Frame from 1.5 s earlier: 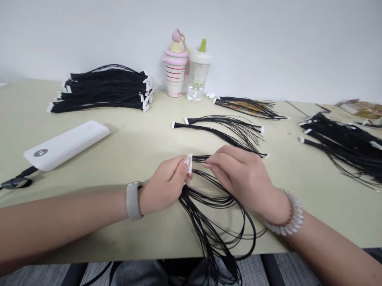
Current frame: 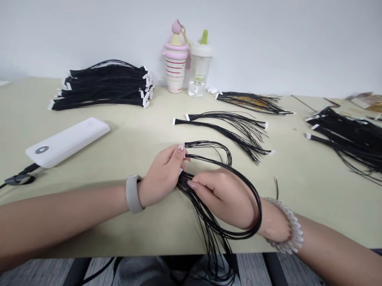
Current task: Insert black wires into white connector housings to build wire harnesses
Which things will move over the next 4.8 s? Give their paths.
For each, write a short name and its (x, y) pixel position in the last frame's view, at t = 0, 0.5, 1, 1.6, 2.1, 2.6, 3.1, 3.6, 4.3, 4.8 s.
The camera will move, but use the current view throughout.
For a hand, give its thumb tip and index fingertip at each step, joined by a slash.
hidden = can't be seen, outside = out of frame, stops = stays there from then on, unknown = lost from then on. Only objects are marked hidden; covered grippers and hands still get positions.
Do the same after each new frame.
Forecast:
black wire harness with white connectors: (211, 199) (212, 198) (212, 197) (211, 201) (212, 203) (212, 202) (214, 208) (213, 200) (212, 202) (211, 203)
left hand: (185, 145)/(185, 164) (186, 145)/(184, 166) (188, 147)/(185, 168) (189, 150)/(186, 171) (190, 150)/(187, 172) (191, 150)/(186, 172) (195, 160)/(189, 177) (185, 147)/(182, 168) (183, 148)/(186, 163) (184, 149)/(186, 165)
right hand: (194, 183)/(206, 197) (241, 160)/(246, 168) (275, 113)/(279, 92) (208, 156)/(210, 162) (208, 159)/(212, 168) (208, 157)/(215, 168) (207, 158)/(220, 171) (211, 167)/(227, 155) (195, 189)/(211, 204) (192, 190)/(206, 203)

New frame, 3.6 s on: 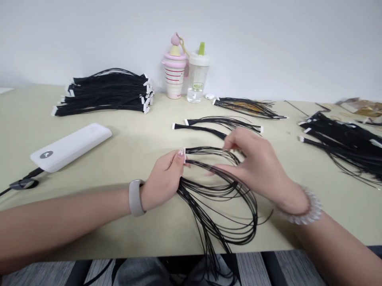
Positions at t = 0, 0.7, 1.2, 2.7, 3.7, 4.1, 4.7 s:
left hand: (185, 150)/(182, 170) (183, 151)/(186, 166) (184, 152)/(186, 167) (184, 147)/(181, 169) (189, 151)/(184, 173) (189, 152)/(185, 173) (192, 155)/(188, 175)
right hand: (209, 169)/(225, 158) (195, 190)/(210, 204) (192, 191)/(206, 204) (211, 159)/(214, 164) (207, 164)/(215, 173) (206, 164)/(204, 168) (201, 168)/(203, 171)

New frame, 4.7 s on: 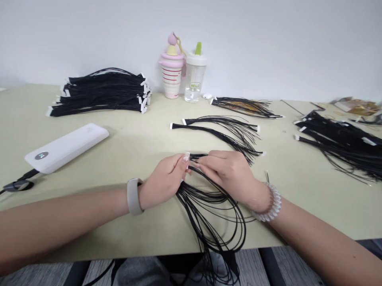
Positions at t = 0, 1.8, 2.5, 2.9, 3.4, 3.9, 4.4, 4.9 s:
black wire harness with white connectors: (210, 204) (210, 192) (208, 196) (208, 197) (207, 198) stops
left hand: (190, 155)/(186, 175) (181, 147)/(179, 167) (183, 149)/(180, 169) (183, 149)/(181, 170) (185, 150)/(182, 171) stops
right hand: (199, 167)/(202, 170) (243, 148)/(239, 152) (231, 141)/(224, 119) (207, 156)/(206, 162) (204, 158)/(220, 172) (204, 156)/(221, 169) (202, 160)/(214, 173) (199, 169)/(203, 161)

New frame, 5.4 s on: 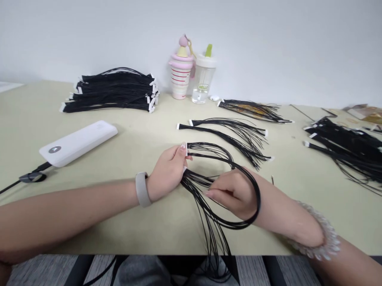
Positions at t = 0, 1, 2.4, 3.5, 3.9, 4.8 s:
black wire harness with white connectors: (214, 195) (215, 195) (215, 202) (216, 205) (215, 206) (216, 200)
left hand: (187, 145)/(184, 163) (187, 144)/(185, 164) (194, 150)/(189, 171) (196, 154)/(191, 175) (196, 155)/(191, 176) (190, 147)/(187, 168)
right hand: (207, 194)/(233, 204) (214, 179)/(219, 186) (213, 161)/(211, 166) (210, 163)/(207, 167) (208, 166)/(206, 169) (206, 195)/(223, 209)

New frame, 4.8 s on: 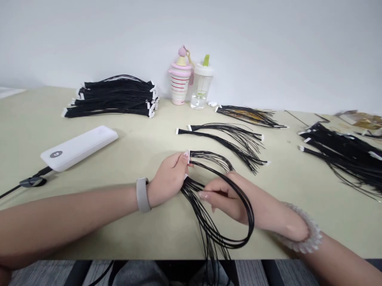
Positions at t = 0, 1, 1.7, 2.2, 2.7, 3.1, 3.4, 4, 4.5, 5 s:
left hand: (189, 151)/(186, 171) (189, 152)/(186, 173) (191, 154)/(187, 174) (193, 156)/(188, 177) (194, 156)/(189, 177) (194, 158)/(190, 179) (190, 155)/(187, 175) (187, 151)/(187, 169) stops
right hand: (204, 198)/(221, 212) (236, 157)/(235, 164) (216, 160)/(217, 167) (208, 161)/(215, 173) (207, 163)/(222, 176) (204, 166)/(214, 177) (205, 172)/(215, 161) (194, 189)/(212, 203) (192, 187)/(205, 206) (192, 190)/(200, 207)

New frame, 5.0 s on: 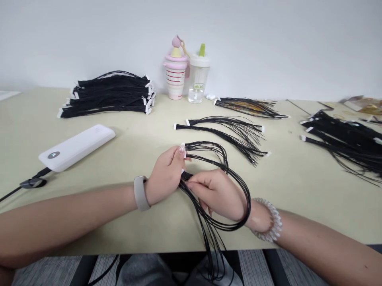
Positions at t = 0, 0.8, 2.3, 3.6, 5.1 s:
black wire harness with white connectors: (211, 195) (211, 195) (214, 194) (212, 200) (213, 203)
left hand: (184, 147)/(184, 165) (185, 146)/(185, 165) (186, 149)/(185, 168) (189, 150)/(186, 171) (194, 154)/(188, 174)
right hand: (191, 185)/(199, 201) (192, 183)/(192, 191) (234, 134)/(233, 134) (211, 166)/(209, 167) (209, 166)/(209, 170)

